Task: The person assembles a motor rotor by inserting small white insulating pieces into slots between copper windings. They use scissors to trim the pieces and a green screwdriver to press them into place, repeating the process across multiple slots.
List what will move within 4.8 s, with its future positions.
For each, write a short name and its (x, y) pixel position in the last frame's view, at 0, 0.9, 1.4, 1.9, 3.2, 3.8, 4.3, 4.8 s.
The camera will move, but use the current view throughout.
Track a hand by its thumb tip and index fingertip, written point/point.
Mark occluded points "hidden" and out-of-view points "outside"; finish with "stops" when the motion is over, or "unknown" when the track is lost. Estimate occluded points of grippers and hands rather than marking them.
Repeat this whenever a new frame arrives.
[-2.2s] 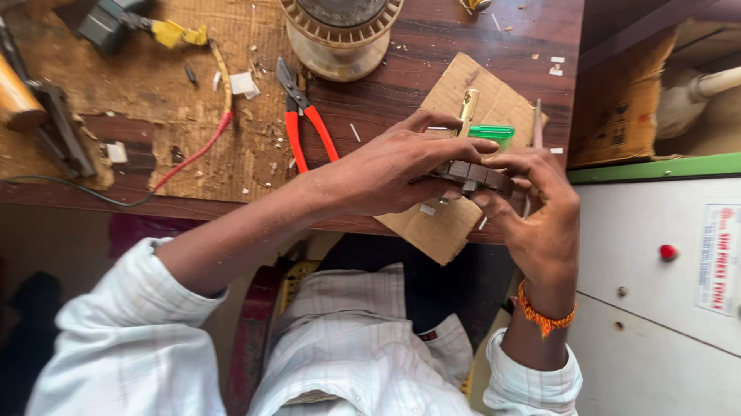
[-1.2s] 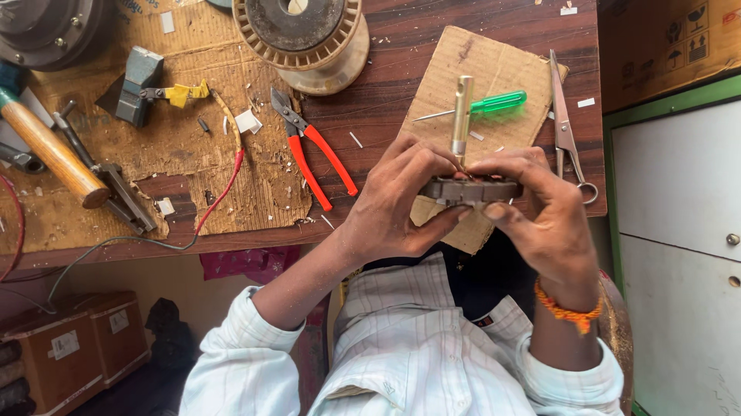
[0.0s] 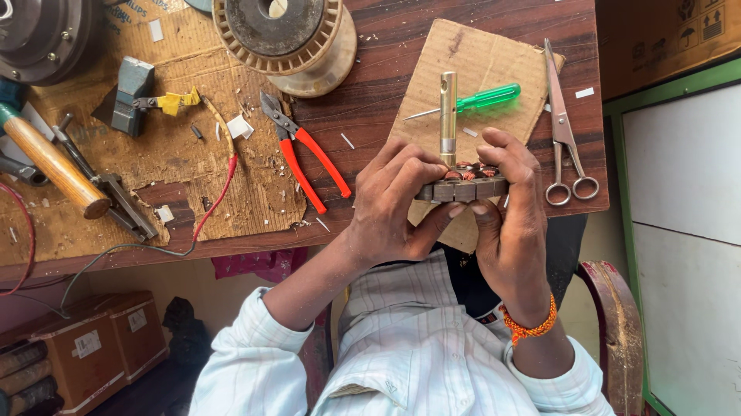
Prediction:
motor rotor with copper windings and shaft: (459, 186) (456, 192) (441, 211) (426, 208) (402, 181) (425, 187) (412, 185) (428, 193)
left hand: (462, 204)/(443, 175) (439, 217)/(466, 178) (422, 238)/(446, 203) (418, 247)/(446, 199) (420, 211)/(391, 177) (423, 220)/(411, 196) (415, 170)/(422, 148) (224, 116)/(208, 109)
right hand: (472, 192)/(488, 149) (475, 203)/(473, 151) (460, 217)/(450, 183) (450, 219)/(475, 160) (416, 225)/(441, 179) (480, 214)/(472, 189) (558, 205)/(541, 176) (563, 239)/(552, 229)

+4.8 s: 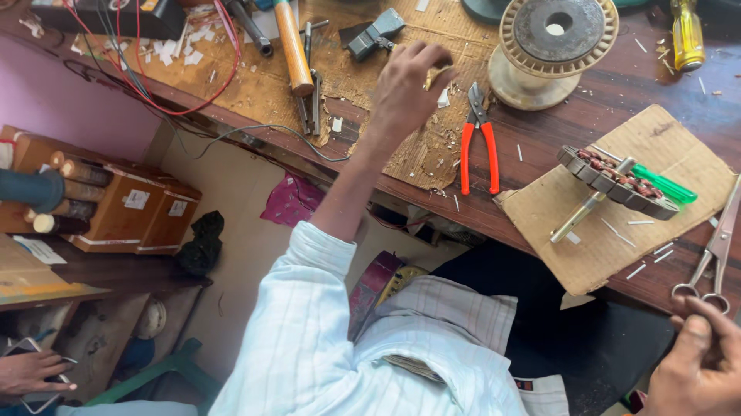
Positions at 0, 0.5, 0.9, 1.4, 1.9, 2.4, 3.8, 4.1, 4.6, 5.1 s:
steel scissors: (720, 240) (720, 240) (720, 240) (720, 240) (720, 240) (720, 240) (641, 397) (550, 347) (525, 334) (530, 333)
small white insulating piece: (421, 5) (421, 5) (421, 5) (465, 66) (516, 136) (519, 264) (521, 295) (550, 303) (542, 289) (550, 288)
left hand: (461, 71)/(452, 59) (436, 88)/(436, 79) (428, 3)/outside outside (522, 101)/(554, 90) (521, 279)/(602, 249) (544, 290)/(551, 283) (576, 294)/(580, 292) (566, 282)/(561, 283) (574, 278)/(568, 278)
right hand: (696, 333)/(686, 319) (702, 302)/(690, 287) (668, 265)/(697, 258) (649, 252)/(657, 244) (639, 263)/(632, 248) (520, 275)/(522, 259) (593, 387)/(614, 353) (518, 405)/(518, 345) (491, 389)/(492, 333) (494, 384)/(493, 357)

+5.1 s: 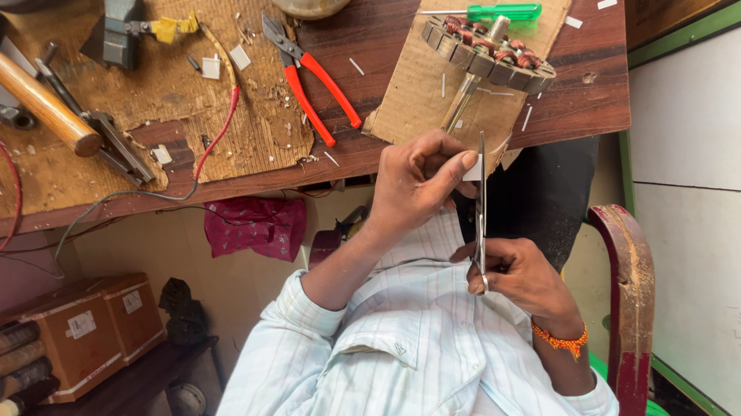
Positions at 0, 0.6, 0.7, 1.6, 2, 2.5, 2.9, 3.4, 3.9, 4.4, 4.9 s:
steel scissors: (480, 217) (598, 137) (583, 135) (581, 176) (591, 180) (474, 218) (473, 206) (491, 203) (469, 208) (479, 212) (468, 200)
small white insulating piece: (472, 168) (487, 185) (485, 191) (491, 176) (495, 168) (457, 162) (449, 160) (444, 132) (445, 153) (443, 160) (413, 136)
left hand: (473, 157)/(470, 159) (483, 196)/(473, 183) (479, 201)/(468, 190) (491, 204)/(504, 202) (482, 163)/(485, 145) (448, 157)/(450, 143) (443, 154)/(443, 146) (427, 143)/(430, 135) (433, 159)/(432, 144) (436, 155)/(439, 155) (416, 148)/(411, 117)
right hand: (469, 288)/(459, 261) (500, 184)/(506, 147) (493, 185)/(499, 152) (512, 174)/(518, 150) (509, 196)/(514, 176) (472, 291)/(451, 246) (477, 280)/(459, 252) (484, 286)/(465, 240) (463, 288)/(448, 237) (477, 286)/(476, 264) (460, 281)/(441, 230)

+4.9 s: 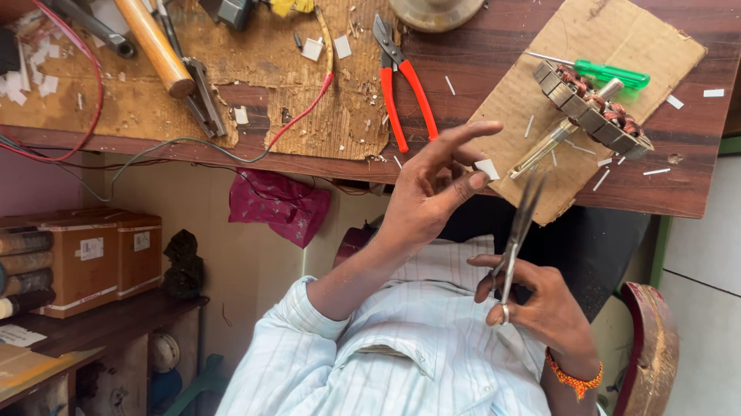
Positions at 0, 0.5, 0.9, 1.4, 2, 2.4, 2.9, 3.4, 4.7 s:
steel scissors: (514, 245) (494, 246) (484, 244) (484, 247) (496, 207) (415, 83) (400, 84) stops
small white insulating piece: (486, 170) (491, 179) (488, 183) (478, 192) (418, 147) (392, 163) (457, 203) (506, 236) (524, 231)
left hand: (486, 182)/(489, 151) (482, 187)/(485, 162) (478, 186)/(478, 180) (475, 188)/(475, 188) (411, 150)/(416, 145) (384, 168)/(383, 161) (450, 203)/(450, 199) (496, 234)/(493, 231) (518, 231)/(523, 224)
right hand: (487, 321)/(475, 265) (467, 331)/(456, 265) (462, 330)/(451, 264) (462, 327)/(452, 277) (484, 272)/(491, 217) (420, 135)/(428, 123) (466, 206)/(471, 194) (513, 243)/(526, 232) (517, 228)/(546, 229)

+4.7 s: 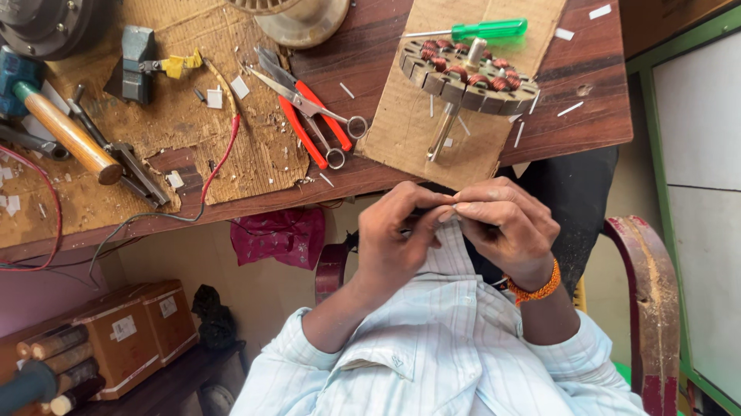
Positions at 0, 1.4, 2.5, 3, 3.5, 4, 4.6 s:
motor rotor with copper windings and shaft: (468, 76) (468, 76) (450, 76) (447, 51) (452, 41) (464, 54) (457, 56)
small white insulating piece: (453, 208) (457, 232) (535, 156) (478, 84) (501, 61) (506, 57) (480, 61)
left hand: (448, 210)/(450, 201) (439, 241)/(453, 223) (448, 99)/(401, 5) (446, 80)/(438, 14) (461, 60)/(458, 12) (467, 80)/(464, 24) (462, 77)/(462, 28)
right hand: (447, 206)/(469, 201) (467, 226)/(467, 220) (537, 148)/(559, 147) (478, 83)/(496, 85) (508, 59)/(527, 57) (511, 53)/(527, 50) (496, 68)/(498, 56)

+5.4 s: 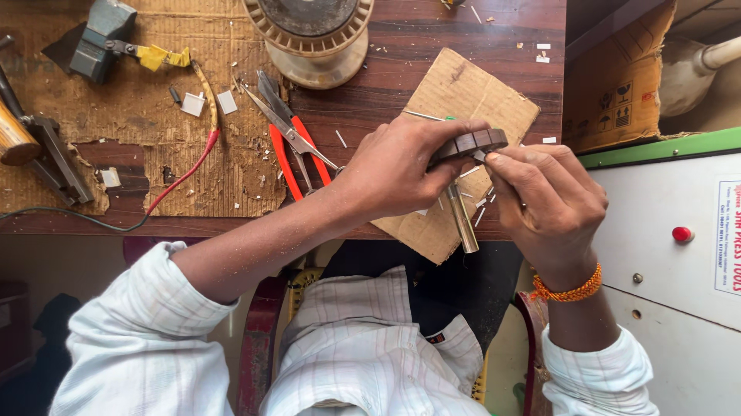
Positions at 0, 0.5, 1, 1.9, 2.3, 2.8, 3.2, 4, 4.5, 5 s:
motor rotor with copper windings and shaft: (465, 147) (461, 140) (464, 138) (466, 140) (449, 144) (432, 179) (436, 186) (440, 184) (454, 161) (454, 152)
green screwdriver: (448, 119) (448, 119) (448, 119) (448, 119) (448, 119) (448, 119) (448, 119) (448, 119) (516, 120) (560, 220)
left hand: (460, 166)/(482, 123) (452, 165)/(477, 123) (460, 159)/(484, 120) (466, 163)/(487, 130) (445, 170)/(480, 132) (439, 207)/(432, 146) (440, 205)/(424, 172) (422, 195)/(431, 155) (448, 178)/(462, 133) (449, 174)/(468, 122)
right hand: (490, 158)/(494, 154) (481, 151)/(493, 151) (488, 148)/(495, 141) (495, 163)/(488, 147) (463, 159)/(482, 143) (442, 187)/(467, 150) (438, 194)/(459, 166) (483, 183)/(479, 159) (536, 131)/(547, 126) (562, 204)/(552, 191)

